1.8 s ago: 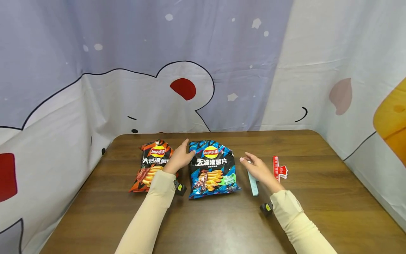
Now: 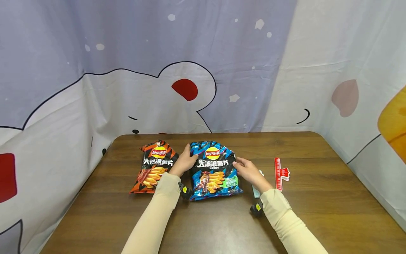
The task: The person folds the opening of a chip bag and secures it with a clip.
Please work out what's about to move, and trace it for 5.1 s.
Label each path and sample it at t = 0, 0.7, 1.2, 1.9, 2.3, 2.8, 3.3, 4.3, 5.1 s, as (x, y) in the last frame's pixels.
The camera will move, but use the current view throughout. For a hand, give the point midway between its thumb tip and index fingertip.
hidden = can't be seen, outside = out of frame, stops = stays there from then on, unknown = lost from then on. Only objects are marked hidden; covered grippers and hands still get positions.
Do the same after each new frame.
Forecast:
blue chip bag: (214, 170) (215, 172) (216, 174) (217, 175) (216, 177) (214, 183) (213, 183) (211, 186) (212, 188)
left hand: (193, 148) (193, 149) (192, 148) (192, 144) (194, 143) (195, 146) (199, 146) (206, 147) (206, 149)
right hand: (234, 160) (235, 159) (236, 158) (236, 159) (236, 160) (234, 163) (234, 165) (232, 166) (232, 169)

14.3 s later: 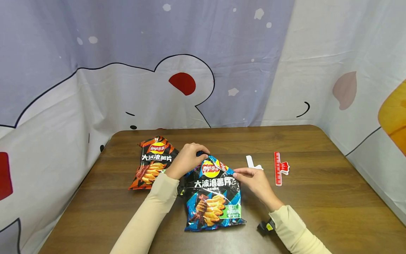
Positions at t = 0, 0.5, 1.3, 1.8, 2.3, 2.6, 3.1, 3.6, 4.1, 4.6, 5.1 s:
right hand: (232, 172) (232, 173) (232, 174) (233, 172) (237, 166) (242, 163) (250, 161) (254, 162) (256, 165) (258, 167) (258, 169)

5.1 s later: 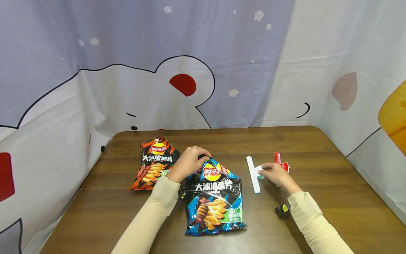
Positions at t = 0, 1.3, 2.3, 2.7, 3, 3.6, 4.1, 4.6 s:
light blue bag clip: (254, 174) (254, 176) (252, 174) (250, 172) (249, 170) (244, 168) (241, 167) (238, 169)
right hand: (259, 170) (256, 169) (256, 166) (253, 163) (251, 161) (246, 158) (243, 157) (239, 158)

